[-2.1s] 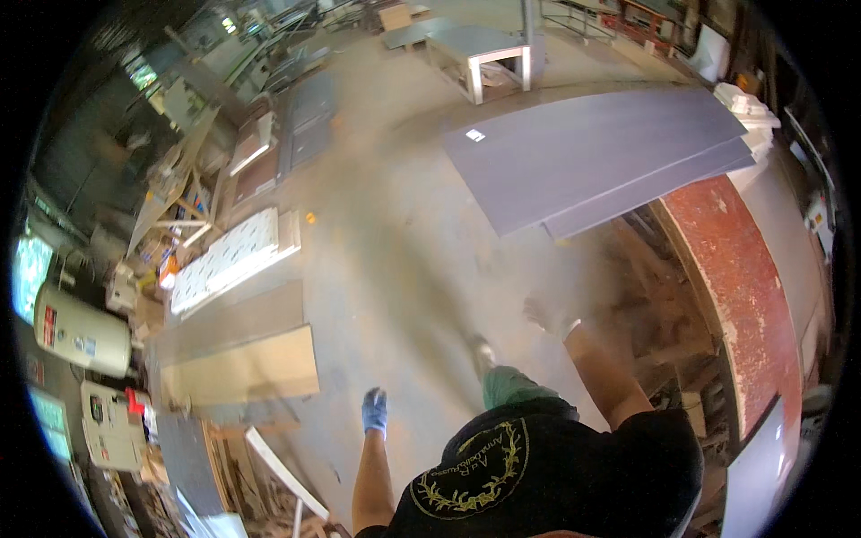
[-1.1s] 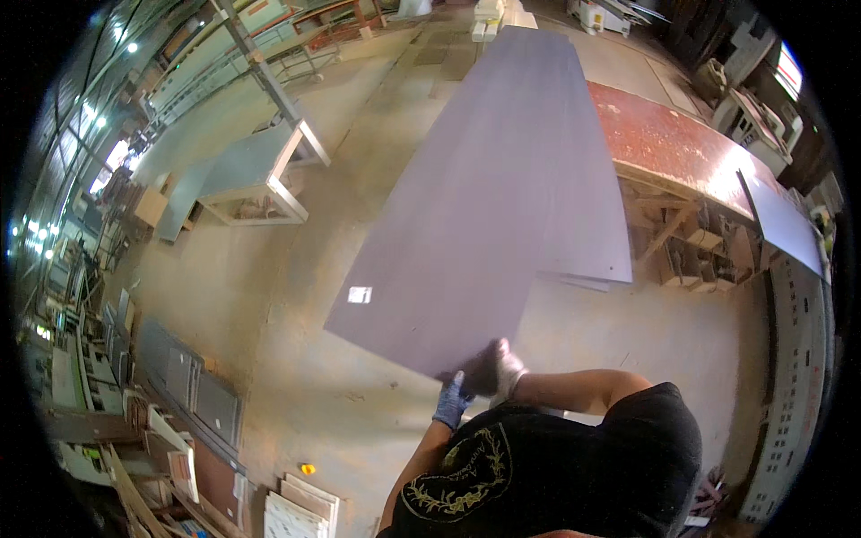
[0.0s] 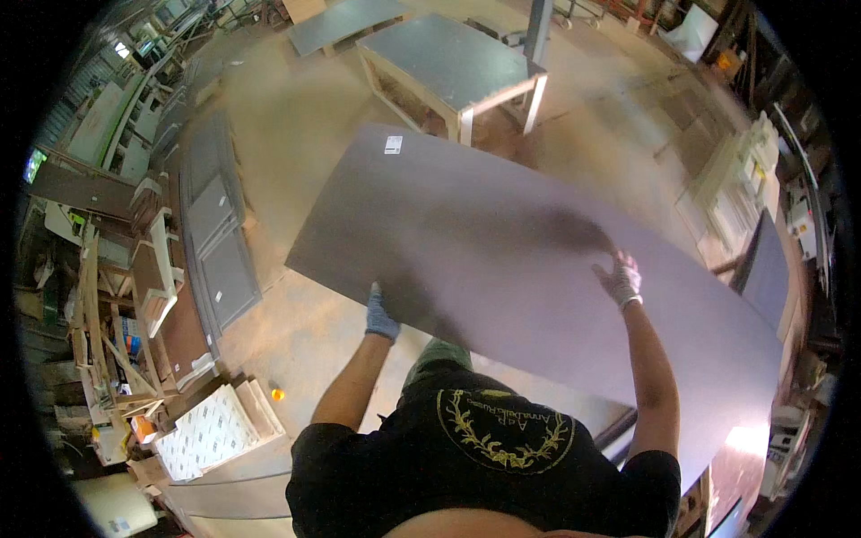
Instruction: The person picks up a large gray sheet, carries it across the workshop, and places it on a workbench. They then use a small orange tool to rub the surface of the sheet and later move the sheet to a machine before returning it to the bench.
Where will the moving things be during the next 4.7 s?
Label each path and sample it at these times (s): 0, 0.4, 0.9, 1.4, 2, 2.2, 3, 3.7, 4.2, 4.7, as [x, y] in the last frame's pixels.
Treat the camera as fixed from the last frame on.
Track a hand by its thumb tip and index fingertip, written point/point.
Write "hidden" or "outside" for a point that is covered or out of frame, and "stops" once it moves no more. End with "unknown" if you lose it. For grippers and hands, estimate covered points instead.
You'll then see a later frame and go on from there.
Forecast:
large gray sheet with white label: [538, 276] [503, 140] [505, 86] [484, 40] [493, 24] [513, 44] [515, 40] outside [521, 25] [515, 23]
left hand: [373, 278]/[392, 271] [353, 157]/[372, 156] [446, 123]/[463, 136] [458, 113]/[473, 124] [442, 107]/[427, 107] [450, 135]/[434, 133] [453, 109]/[455, 119] [544, 40]/[532, 36] [571, 31]/[567, 14] [569, 20]/[558, 11]
right hand: [595, 271]/[611, 249] [626, 201]/[637, 204] [594, 145]/[598, 155] [595, 128]/[595, 136] [506, 138]/[515, 130] [510, 173]/[526, 168] [555, 204]/[554, 215] [647, 162]/[642, 175] [645, 97]/[648, 93] [649, 106]/[651, 103]

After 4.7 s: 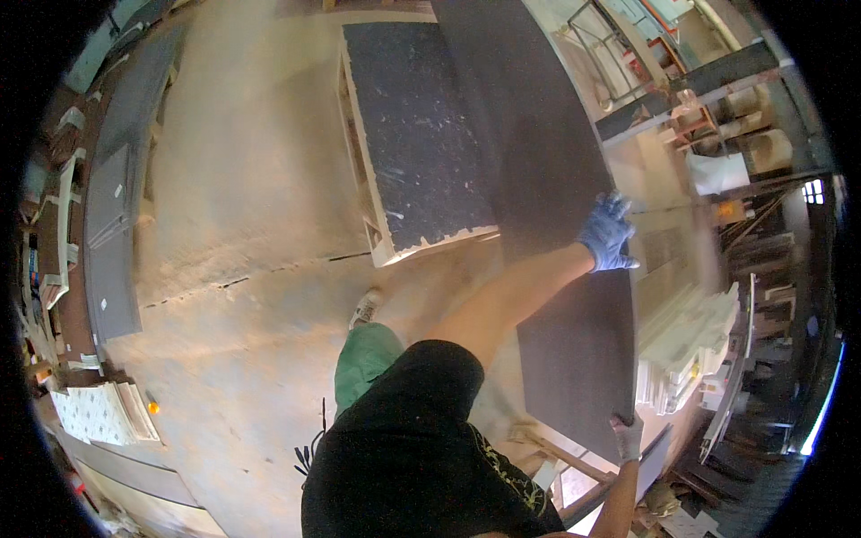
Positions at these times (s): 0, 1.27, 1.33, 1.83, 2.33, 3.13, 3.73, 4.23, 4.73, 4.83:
large gray sheet with white label: [554, 208] [427, 206] [428, 205] [443, 197] [459, 172] outside stops
left hand: [633, 266]/[631, 230] [394, 260]/[382, 264] [394, 261]/[381, 263] [386, 247]/[373, 244] [280, 379]/[283, 383] [216, 495]/[222, 495] [98, 432]/[103, 437] unknown
right hand: [613, 418]/[618, 413] [482, 443]/[481, 453] [485, 440]/[474, 446] [496, 412]/[477, 408] [468, 374]/[485, 366] [191, 374]/[197, 364] [91, 326]/[95, 320] unknown

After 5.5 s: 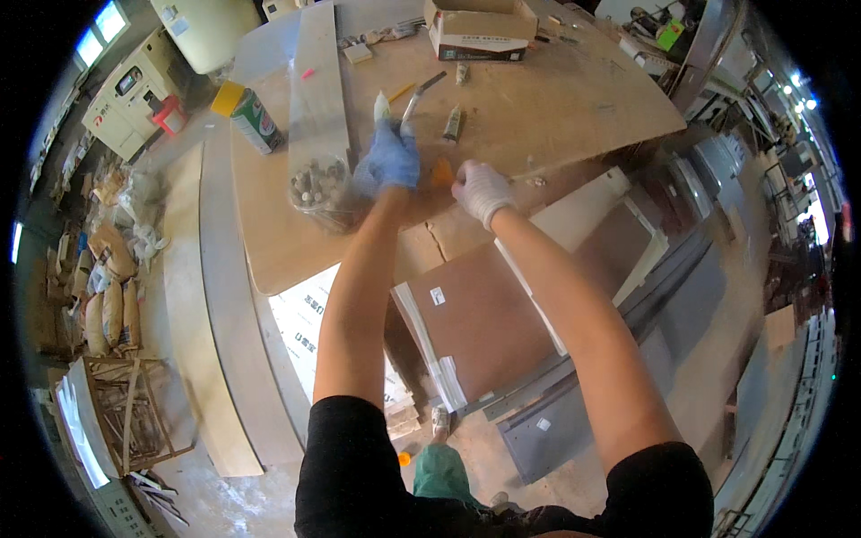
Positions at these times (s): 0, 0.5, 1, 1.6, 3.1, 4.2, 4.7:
small orange scraper: [441, 174] [691, 440] hidden hidden hidden outside outside
small silver tube: [410, 110] [603, 368] outside outside hidden outside outside
left hand: [402, 134]/[389, 131] [617, 392]/[614, 383] outside outside outside outside outside
right hand: [457, 184]/[467, 179] [619, 413]/[621, 411] outside unknown

